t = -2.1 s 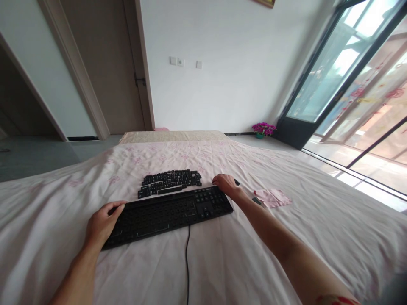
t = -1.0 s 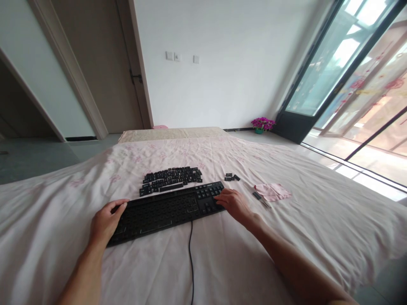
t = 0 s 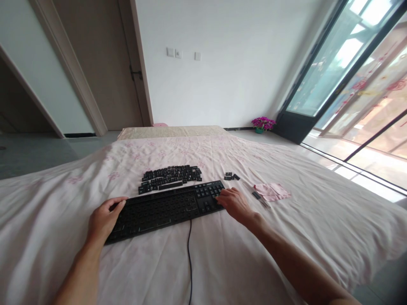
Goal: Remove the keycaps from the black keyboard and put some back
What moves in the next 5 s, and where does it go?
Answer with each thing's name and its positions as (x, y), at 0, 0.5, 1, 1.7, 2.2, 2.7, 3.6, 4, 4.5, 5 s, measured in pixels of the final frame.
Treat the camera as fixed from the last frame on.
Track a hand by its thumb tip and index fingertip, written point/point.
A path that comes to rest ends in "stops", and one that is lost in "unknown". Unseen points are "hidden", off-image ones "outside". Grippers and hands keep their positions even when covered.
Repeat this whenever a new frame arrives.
small black keycap: hidden hidden hidden hidden hidden (214, 174) (219, 197) (219, 197) hidden hidden
right hand: (217, 201)/(219, 203) (217, 202)/(218, 205) (224, 208)/(214, 205) (228, 172)/(227, 172) (218, 173)/(217, 173) (216, 175)/(215, 175) (221, 200)/(218, 199) (220, 200)/(219, 202) (228, 205)/(217, 197) (233, 203)/(217, 195)

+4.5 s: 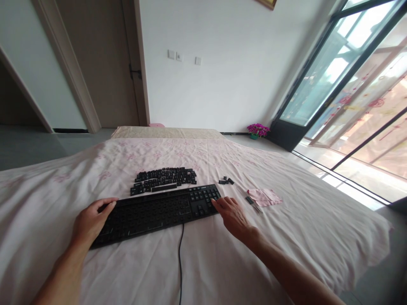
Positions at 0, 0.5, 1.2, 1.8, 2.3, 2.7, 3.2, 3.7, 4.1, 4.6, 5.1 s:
long black keycap: hidden hidden (222, 182) (217, 180) (211, 179) (211, 182) (209, 180) (168, 198) (162, 200) (164, 198) (165, 198)
left hand: (114, 203)/(115, 200) (114, 203)/(115, 200) (114, 202)/(115, 200) (115, 203)/(115, 200) (114, 203)/(115, 200) (115, 203)/(115, 200) (115, 203)/(115, 200) (151, 189)/(155, 189) (162, 196)/(159, 200) stops
right hand: (221, 209)/(211, 201) (227, 208)/(212, 199) (225, 176)/(224, 177) (211, 179)/(211, 178) (214, 179)/(212, 180) (216, 177)/(214, 179) (213, 180)/(209, 180) (169, 201)/(168, 196) (164, 203)/(163, 201) (168, 199)/(168, 200) (169, 199)/(168, 201)

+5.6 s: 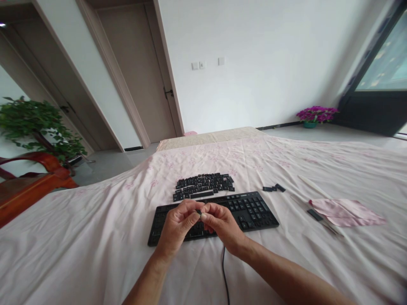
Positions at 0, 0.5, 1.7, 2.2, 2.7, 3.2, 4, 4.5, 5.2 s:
long black keycap: (199, 212) (199, 215) (198, 217) (199, 218) (200, 216) (202, 218) (203, 220) (267, 213) (265, 215)
left hand: (199, 214)/(202, 207) (200, 218)/(203, 210) (194, 218)/(201, 214) (200, 221)/(203, 215) (203, 218)/(201, 213) (206, 223)/(206, 214) (203, 221)/(203, 219) (153, 202)/(150, 195) (156, 211)/(156, 208)
right hand: (200, 213)/(203, 217) (201, 214)/(203, 224) (203, 217)/(202, 225) (204, 213)/(204, 227) (204, 219)/(205, 226) (206, 219)/(209, 226) (203, 220)/(202, 221) (268, 213)/(264, 211) (267, 217)/(263, 215)

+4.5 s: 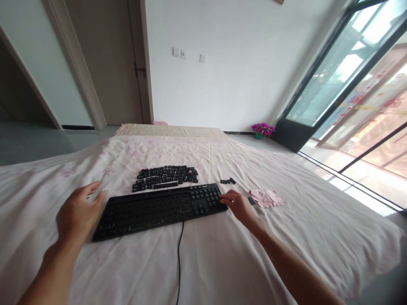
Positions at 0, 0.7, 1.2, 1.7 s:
left hand: (106, 190)/(101, 183) (108, 201)/(108, 198) stops

